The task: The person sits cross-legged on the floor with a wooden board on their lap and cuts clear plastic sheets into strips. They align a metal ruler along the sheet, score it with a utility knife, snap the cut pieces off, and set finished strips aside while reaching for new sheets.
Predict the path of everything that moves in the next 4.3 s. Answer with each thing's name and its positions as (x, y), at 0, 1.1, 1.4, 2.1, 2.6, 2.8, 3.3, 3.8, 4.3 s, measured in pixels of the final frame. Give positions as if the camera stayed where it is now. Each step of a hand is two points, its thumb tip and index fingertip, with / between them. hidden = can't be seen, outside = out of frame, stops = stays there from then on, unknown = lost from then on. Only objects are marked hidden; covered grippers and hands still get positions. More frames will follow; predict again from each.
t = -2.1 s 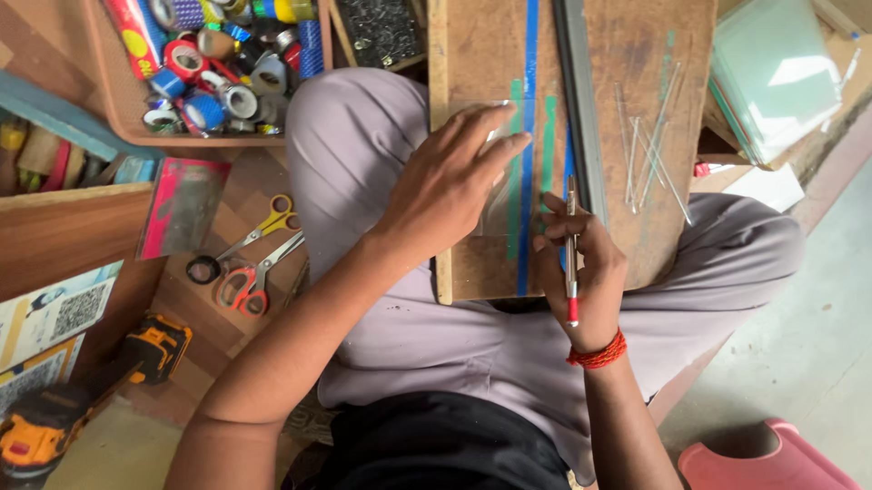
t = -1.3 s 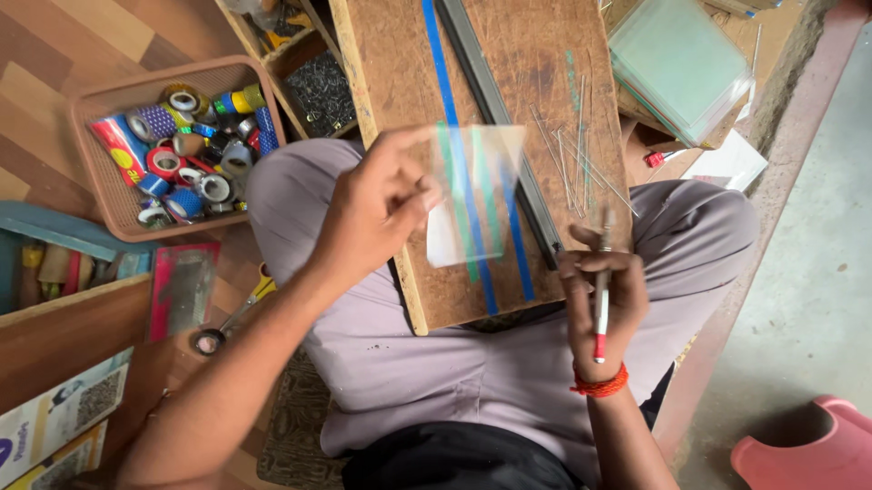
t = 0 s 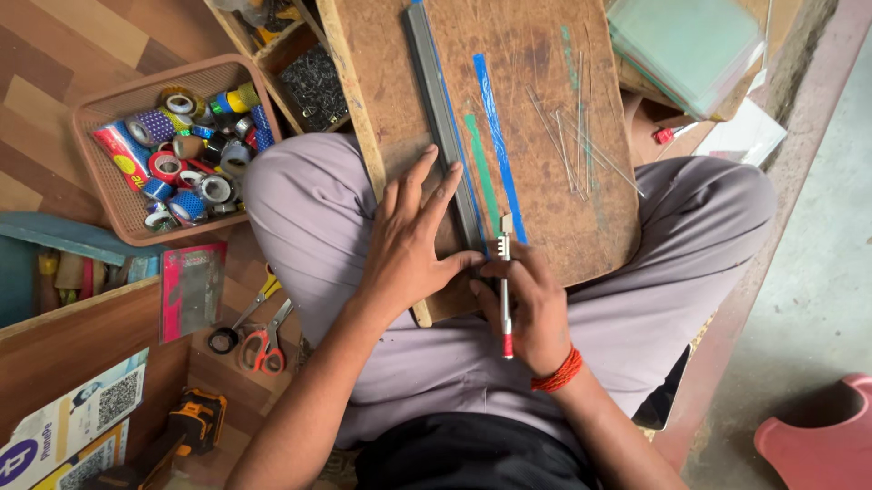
long grey metal ruler: (447, 139) (450, 152) (449, 150) (445, 149) (452, 159) (448, 154) (465, 107) (464, 117) (464, 117)
metal glass cutter with red tip: (505, 286) (509, 250) (489, 169) (511, 283) (536, 284) (511, 277) (546, 243) (528, 222) (598, 170)
clear rectangular sheet: (433, 201) (436, 197) (434, 199) (430, 200) (431, 204) (429, 204) (445, 208) (445, 220) (433, 194)
left hand: (481, 257)/(457, 163) (492, 266)/(457, 165) (491, 268)/(456, 165) (493, 265)/(453, 165) (474, 263)/(446, 161) (449, 259)/(431, 142) (450, 233)/(455, 156) (450, 243)/(459, 182) (376, 164)/(381, 156)
right hand: (475, 288)/(490, 268) (496, 244)/(497, 226) (471, 168)/(474, 145) (492, 277)/(491, 259) (500, 286)/(510, 266) (486, 279)/(499, 263) (511, 230)/(520, 221) (488, 234)/(518, 235) (546, 194)/(574, 179)

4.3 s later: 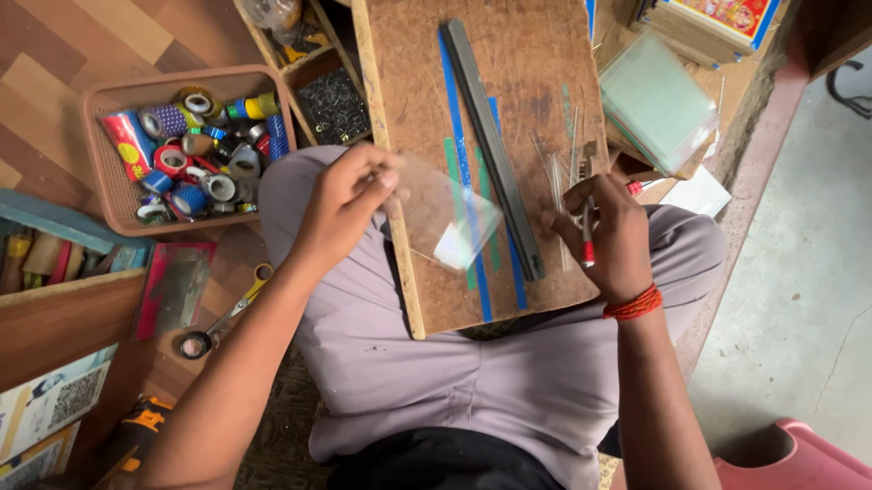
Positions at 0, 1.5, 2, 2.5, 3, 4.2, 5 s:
long grey metal ruler: (493, 150) (529, 136) (504, 158) (501, 165) (498, 164) (504, 161) (495, 154)
metal glass cutter with red tip: (589, 204) (592, 249) (536, 299) (549, 305) (528, 247) (529, 294) (552, 278)
clear rectangular sheet: (443, 211) (454, 224) (462, 226) (462, 227) (463, 224) (461, 233) (475, 241)
left hand: (394, 178)/(399, 171) (489, 232)/(498, 184) (519, 270)/(505, 185) (521, 274)/(506, 187) (524, 272)/(506, 187) (489, 266)/(472, 184) (476, 251)/(443, 208)
right hand: (542, 222)/(568, 211) (576, 245)/(582, 240) (513, 299)/(534, 282) (552, 294)/(558, 274) (532, 237)/(537, 219) (510, 293)/(534, 277) (528, 274)/(553, 264)

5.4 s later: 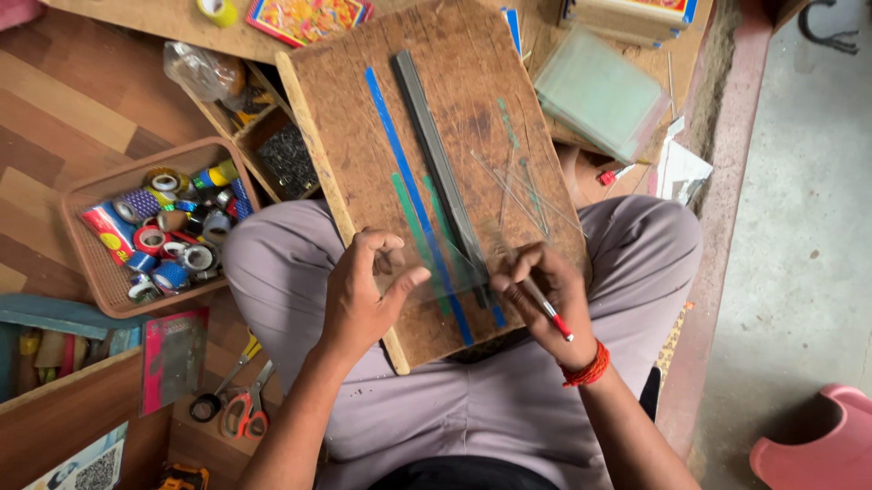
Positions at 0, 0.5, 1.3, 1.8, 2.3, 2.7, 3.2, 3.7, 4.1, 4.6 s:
clear rectangular sheet: (439, 256) outside outside stops
bunch of thin clear offcut strips: (520, 191) (520, 191) (535, 194) (532, 203) (521, 206) (509, 185) (471, 173) (506, 233) (501, 219) (495, 184)
left hand: (424, 271)/(393, 242) outside (510, 201)/(518, 187) (501, 185)/(514, 179) (498, 196)/(499, 192) (492, 172)/(500, 170) (447, 165)/(468, 162) (516, 231)/(513, 201) (480, 205)/(508, 179) (495, 183)/(478, 150)
right hand: (499, 283)/(518, 280) (551, 302)/(539, 274) (584, 199)/(563, 187) (573, 196)/(565, 195) (573, 184)/(576, 182) (574, 177)/(578, 182) (515, 251)/(522, 210) (512, 265)/(524, 232) (495, 242)/(502, 217) (483, 229)/(486, 197)

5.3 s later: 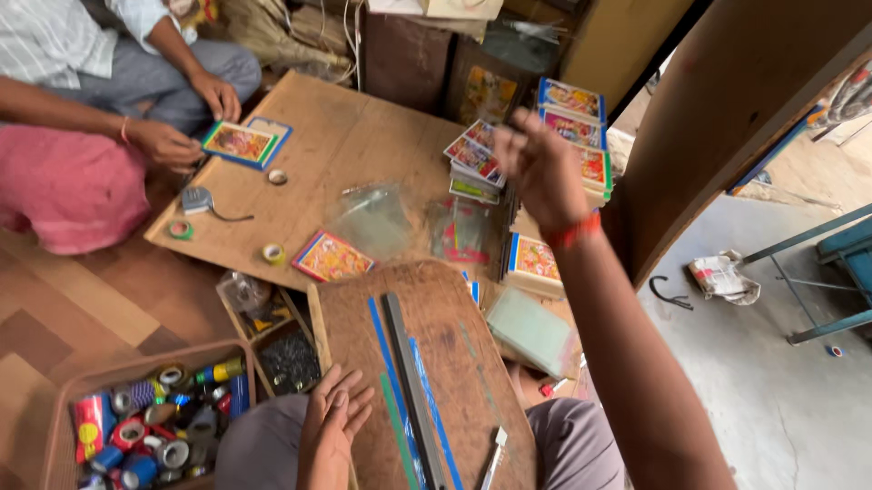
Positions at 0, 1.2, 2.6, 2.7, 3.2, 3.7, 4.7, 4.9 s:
long grey metal ruler: (414, 395) (414, 395) (414, 395) (414, 395) (426, 383) (447, 373) (443, 368) (419, 387)
clear rectangular sheet: hidden (524, 327) (376, 443) (378, 441) (380, 448) (392, 458) (402, 457) (401, 452)
left hand: (337, 389)/(337, 368) (467, 471)/(457, 430) (341, 443)/(349, 417) (388, 460)/(399, 424) (407, 476)/(395, 419) (406, 454)/(383, 414) (431, 450)/(424, 400) (450, 463)/(425, 399)
right hand: (529, 119)/(514, 118) (526, 373)/(545, 341) outside/(417, 442) outside/(440, 443) (439, 466)/(441, 430) outside/(470, 456) (472, 458)/(471, 432) outside/(460, 470)

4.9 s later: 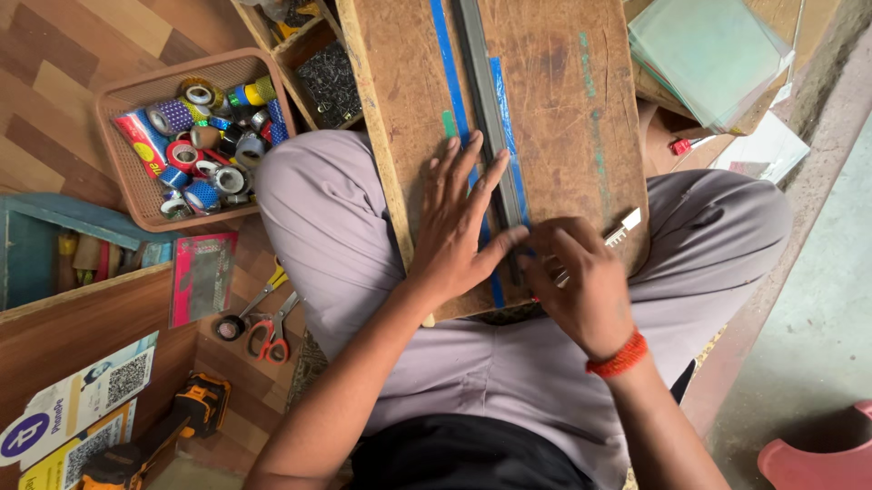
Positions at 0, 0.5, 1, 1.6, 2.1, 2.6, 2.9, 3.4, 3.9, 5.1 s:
long grey metal ruler: (490, 133) (499, 138) (501, 143) (498, 133) (496, 135) (499, 139) (508, 125) (521, 107) stops
metal glass cutter with red tip: (591, 252) (599, 284) (590, 268) (561, 211) (548, 187) (592, 273) (577, 239) (566, 250) (556, 248) (781, 85)
clear rectangular sheet: (461, 211) (477, 210) (482, 211) (477, 207) (475, 207) (475, 213) (470, 213) (485, 222) (482, 223) outside
left hand: (523, 229)/(499, 150) (534, 257)/(512, 158) (533, 257)/(511, 157) (537, 259)/(513, 159) (536, 257)/(512, 160) (527, 255)/(492, 150) (490, 249)/(466, 164) (496, 260)/(462, 184) (492, 263)/(463, 186) outside
right hand: (529, 261)/(533, 240) (602, 290)/(603, 274) (591, 259)/(579, 254) (551, 206)/(553, 191) (538, 186)/(548, 191) (567, 275)/(568, 251) (543, 252)/(563, 242) (530, 266)/(558, 260) (528, 269)/(556, 269) (756, 91)/(765, 86)

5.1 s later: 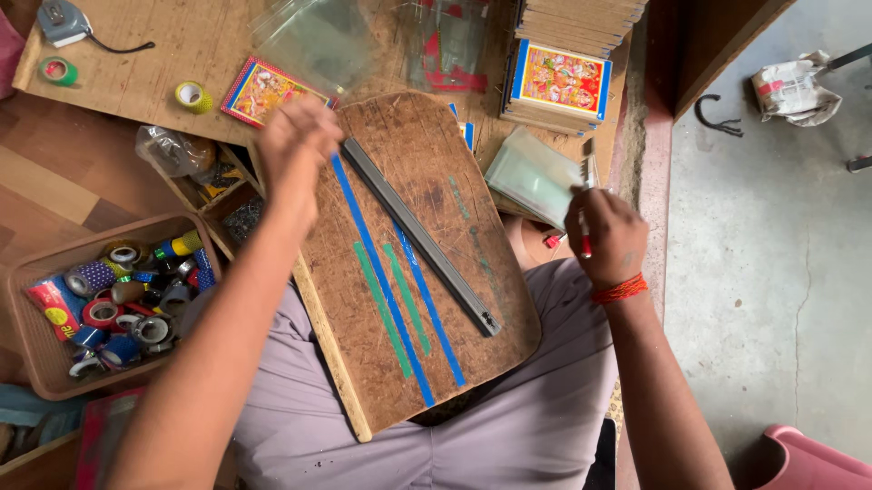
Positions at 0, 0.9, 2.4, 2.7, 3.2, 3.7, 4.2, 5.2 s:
long grey metal ruler: (418, 235) (418, 235) (418, 235) (418, 235) (408, 234) (403, 232) (377, 266) (372, 275)
metal glass cutter with red tip: (587, 200) (635, 330) (430, 358) (390, 392) (450, 332) (456, 336) (446, 370) (431, 377)
clear rectangular sheet: hidden (369, 297) (359, 327) (336, 362) (368, 316) stops
left hand: (332, 126)/(322, 106) (335, 298)/(348, 277) (346, 336)/(337, 302) (332, 334)/(290, 284) (333, 327)/(304, 287) (385, 339)/(381, 308) (399, 347)/(370, 289) (418, 366)/(382, 292)
right hand: (574, 205)/(576, 202) (607, 329)/(626, 331) (409, 381)/(424, 378) (372, 435)/(389, 421) (437, 360)/(435, 354) (451, 365)/(443, 355) (423, 393)/(435, 385) (423, 382)/(420, 357)

